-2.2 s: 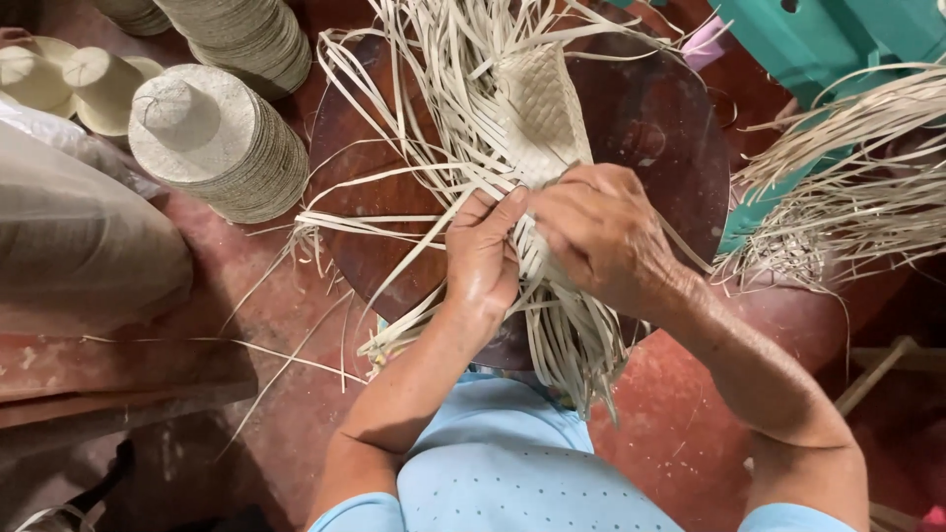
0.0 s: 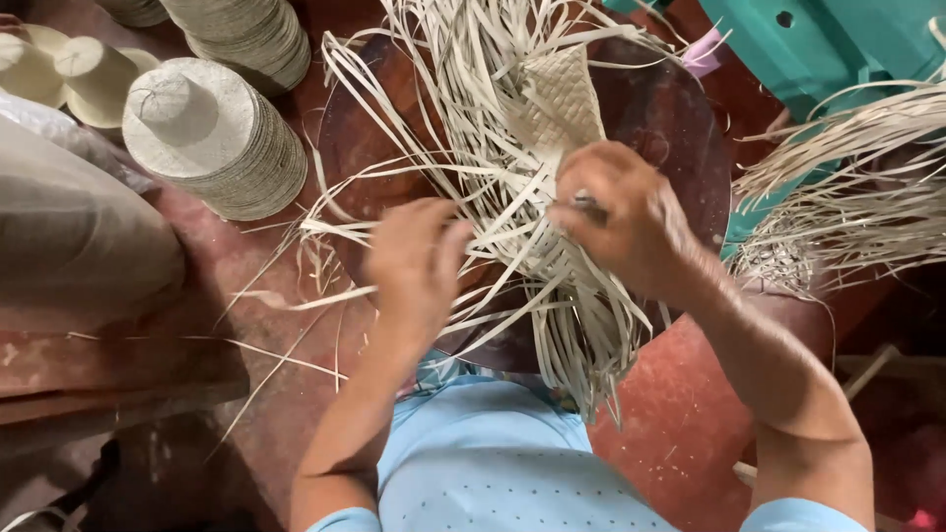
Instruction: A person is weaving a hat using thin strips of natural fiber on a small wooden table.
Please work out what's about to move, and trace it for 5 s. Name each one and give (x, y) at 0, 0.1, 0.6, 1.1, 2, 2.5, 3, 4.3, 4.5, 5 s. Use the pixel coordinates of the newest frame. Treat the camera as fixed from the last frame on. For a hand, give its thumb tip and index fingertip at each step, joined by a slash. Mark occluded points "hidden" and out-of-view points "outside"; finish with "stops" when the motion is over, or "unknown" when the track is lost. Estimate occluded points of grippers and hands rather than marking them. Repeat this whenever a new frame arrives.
partly woven straw hat with loose fiber strips: (535, 185) (533, 185) (537, 189) (531, 192) (537, 208) (535, 212) (538, 211) (539, 186) (538, 180) (541, 178)
left hand: (466, 226)/(457, 211) (505, 219)/(501, 212) (515, 218)/(514, 210) (509, 221)/(508, 220) (514, 220)/(514, 230) (510, 217)/(516, 222) (505, 214)/(506, 226) (527, 202)/(533, 212) (527, 203)/(532, 205) (530, 203)/(531, 189)
right hand: (549, 209)/(559, 196) (542, 229)/(564, 223) (534, 245)/(557, 245) (527, 251)/(543, 247) (522, 163)/(515, 184) (498, 159)/(520, 190) (492, 165)/(508, 192) (545, 219)/(561, 221) (547, 215)/(570, 210) (539, 208)/(561, 221)

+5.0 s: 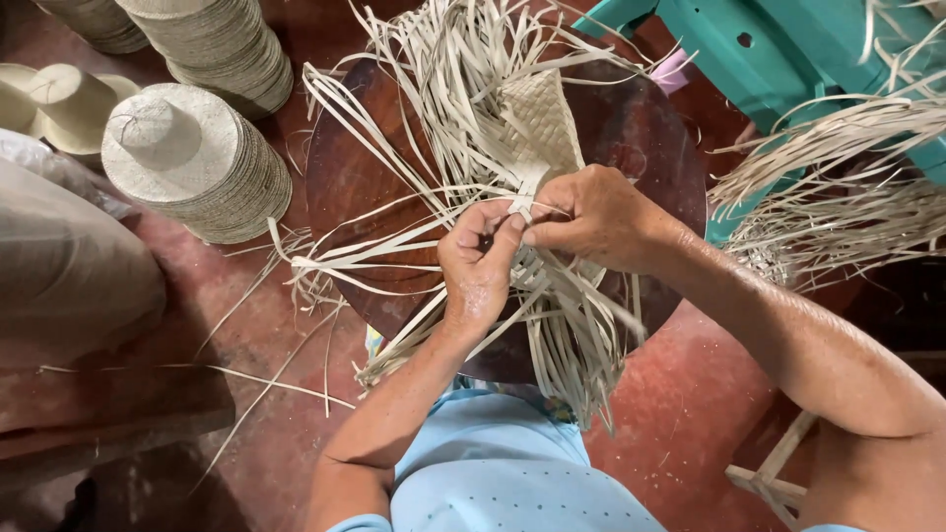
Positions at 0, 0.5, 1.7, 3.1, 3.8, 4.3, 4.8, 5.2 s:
partly woven straw hat with loose fiber strips: (529, 192) (530, 202) (523, 192) (522, 203) (517, 210) (529, 198) stops
left hand: (520, 216)/(520, 203) (524, 220)/(517, 216) (501, 201)/(509, 203) (492, 202)/(478, 238) (490, 200)/(489, 226) (508, 198)/(510, 206) (503, 190)/(482, 234) (501, 198)/(480, 236)
right hand: (529, 220)/(550, 232) (518, 208)/(516, 232) (508, 241)/(544, 243) (482, 181)/(525, 189) (498, 189)/(527, 189) (592, 187)/(605, 185) unknown

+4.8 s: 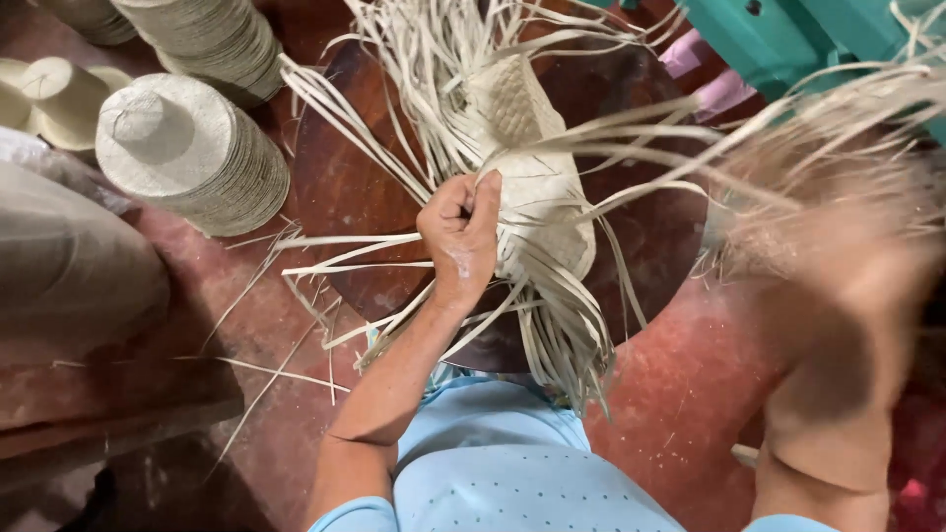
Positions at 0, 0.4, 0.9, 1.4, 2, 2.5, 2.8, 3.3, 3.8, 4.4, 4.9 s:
partly woven straw hat with loose fiber strips: (525, 180) (519, 179) (526, 180) (527, 181) (518, 175) (511, 176) (505, 176) (499, 175) (493, 189) stops
left hand: (492, 178)/(471, 224) (490, 186)/(469, 227) (486, 193)/(491, 209) (492, 192)/(494, 208) (264, 100)/(285, 118) (453, 186)/(474, 215) (448, 177)/(478, 177) (464, 189)/(455, 194) (457, 186)/(448, 208) (437, 164)/(435, 184) (435, 225)/(438, 179)

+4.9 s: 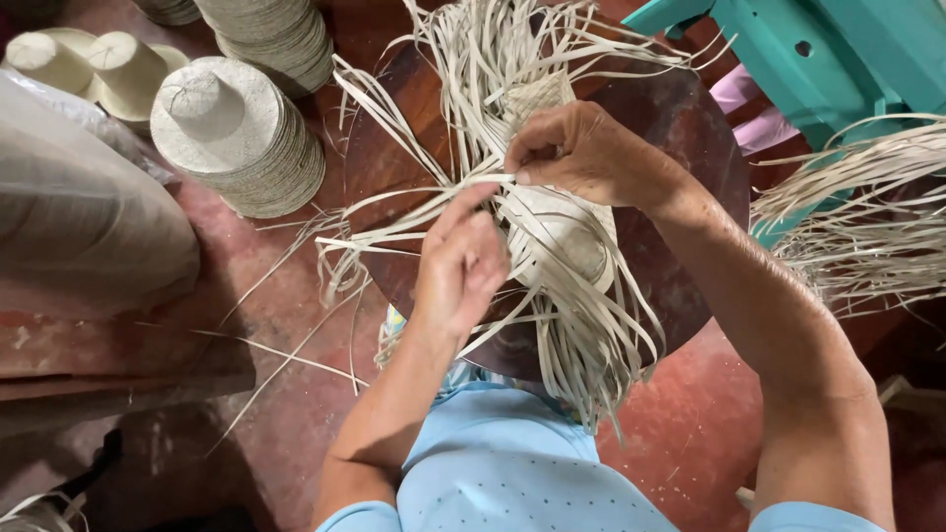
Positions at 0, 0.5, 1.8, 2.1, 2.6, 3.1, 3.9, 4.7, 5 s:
partly woven straw hat with loose fiber strips: (547, 199) (551, 196) (544, 197) (550, 188) (539, 201) (529, 208) (512, 225) (490, 209) (503, 218)
right hand: (514, 177)/(514, 186) (521, 172)/(519, 183) (481, 129)/(493, 156) (627, 138)/(621, 124) (603, 240)/(610, 211) (576, 258)/(577, 239) (662, 280)/(661, 257) (581, 325)/(607, 259) (588, 186)/(609, 127)

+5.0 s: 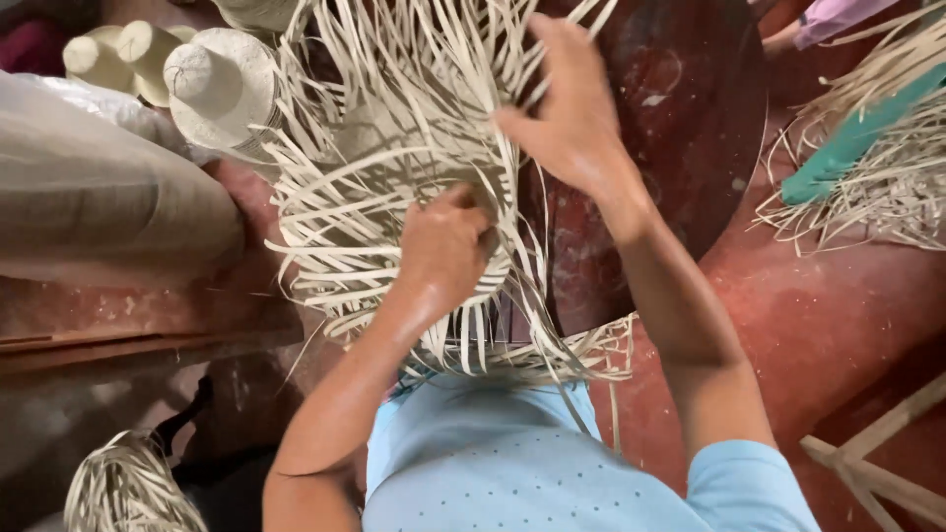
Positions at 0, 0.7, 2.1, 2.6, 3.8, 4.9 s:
partly woven straw hat with loose fiber strips: (411, 170) (411, 191) (400, 189) (395, 188) (399, 192) (397, 181)
left hand: (484, 232)/(486, 240) (457, 243)/(462, 262) (477, 244)/(475, 259) (470, 239)/(460, 262) (482, 242)/(462, 265) (474, 227)/(461, 250)
right hand: (499, 119)/(522, 38) (491, 284)/(504, 280) (516, 226)/(490, 208) (493, 261)/(503, 267) (513, 259)/(511, 271) (487, 202)/(503, 212)

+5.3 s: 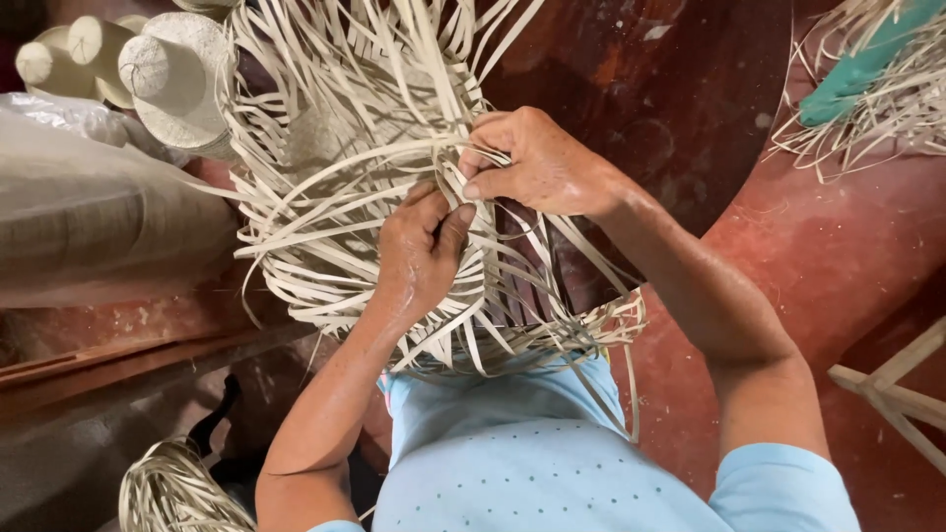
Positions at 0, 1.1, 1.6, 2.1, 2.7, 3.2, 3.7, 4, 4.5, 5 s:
partly woven straw hat with loose fiber strips: (370, 170) (367, 172) (372, 181) (366, 178) (366, 182) (367, 182) (370, 166) (379, 158) (361, 168) (342, 179)
left hand: (470, 205)/(451, 231) (468, 212)/(441, 241) (475, 220)/(450, 239) (468, 212)/(448, 238) (461, 199)/(439, 232) (474, 199)/(458, 223) (473, 209)/(451, 216) (382, 40)/(377, 39) (382, 162)/(335, 155) (430, 218)/(433, 226)
right hand: (465, 192)/(466, 184) (506, 216)/(507, 230) (504, 197)/(499, 196) (477, 192)/(466, 183) (503, 242)/(512, 238) (633, 245)/(789, 143) (477, 295)/(497, 288) (478, 292)/(495, 284) (472, 287)/(488, 288) (496, 262)/(496, 231)

